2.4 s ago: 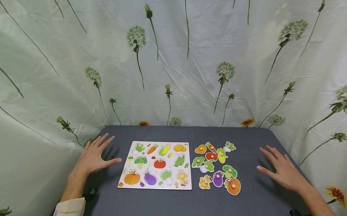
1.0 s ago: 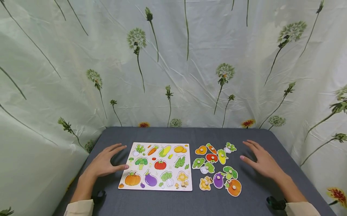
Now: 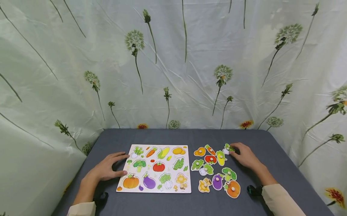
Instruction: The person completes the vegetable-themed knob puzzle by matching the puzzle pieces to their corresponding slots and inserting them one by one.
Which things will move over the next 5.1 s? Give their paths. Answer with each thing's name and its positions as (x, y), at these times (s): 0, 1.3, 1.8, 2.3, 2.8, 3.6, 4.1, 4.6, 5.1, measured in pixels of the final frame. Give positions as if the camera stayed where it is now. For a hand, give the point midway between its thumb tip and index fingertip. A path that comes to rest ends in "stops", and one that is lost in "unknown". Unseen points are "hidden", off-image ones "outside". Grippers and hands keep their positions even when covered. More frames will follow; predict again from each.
white radish puzzle piece: (229, 149) (214, 145) (195, 145) (177, 145) (161, 146) (141, 152) (138, 153) stops
right hand: (228, 150) (214, 146) (193, 147) (175, 146) (158, 148) (139, 153) (134, 154) stops

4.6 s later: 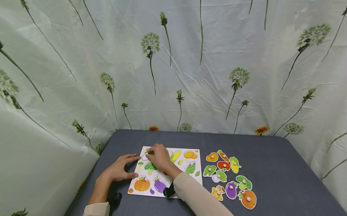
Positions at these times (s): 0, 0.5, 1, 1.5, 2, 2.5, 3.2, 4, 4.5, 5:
right hand: (144, 155) (145, 156) (148, 154) (161, 151) (180, 151) (201, 150) (221, 153) (224, 157) (223, 157) (223, 155)

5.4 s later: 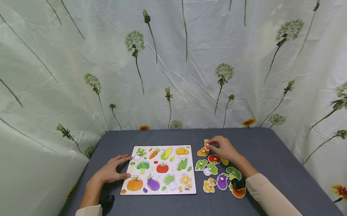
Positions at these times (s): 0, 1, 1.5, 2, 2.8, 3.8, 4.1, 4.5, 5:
orange carrot puzzle piece: (207, 145) (181, 144) (168, 145) (157, 147) (153, 153) stops
right hand: (206, 147) (180, 146) (166, 147) (156, 147) (151, 154) (151, 156) (155, 152) (161, 150) (179, 149)

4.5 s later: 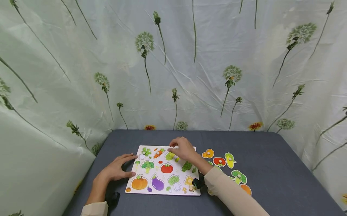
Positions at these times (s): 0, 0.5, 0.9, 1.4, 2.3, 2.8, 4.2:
yellow-green corn puzzle piece: (230, 160) (230, 160) (230, 160) (230, 160) (230, 160) (230, 158) (205, 147)
right hand: (167, 150) (184, 150) (202, 149) (218, 153) (228, 161) (230, 159) (204, 148)

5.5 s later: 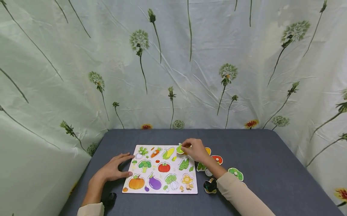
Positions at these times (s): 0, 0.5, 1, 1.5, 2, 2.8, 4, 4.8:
yellow-green corn puzzle piece: (182, 149) (173, 151) (169, 153) stops
right hand: (179, 149) (170, 151) (166, 154) (165, 154) (165, 154) (176, 153) (204, 153) (205, 153)

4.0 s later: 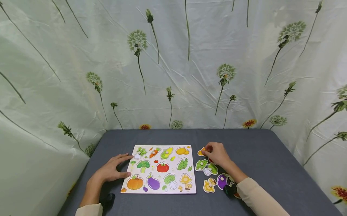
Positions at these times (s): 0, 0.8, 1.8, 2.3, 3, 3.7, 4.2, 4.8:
orange-yellow potato puzzle piece: (203, 152) (204, 151) (204, 147) (200, 146) (191, 145) (184, 148) (182, 149) (182, 151)
right hand: (202, 153) (203, 152) (204, 148) (200, 147) (190, 147) (182, 149) (180, 150) (180, 152)

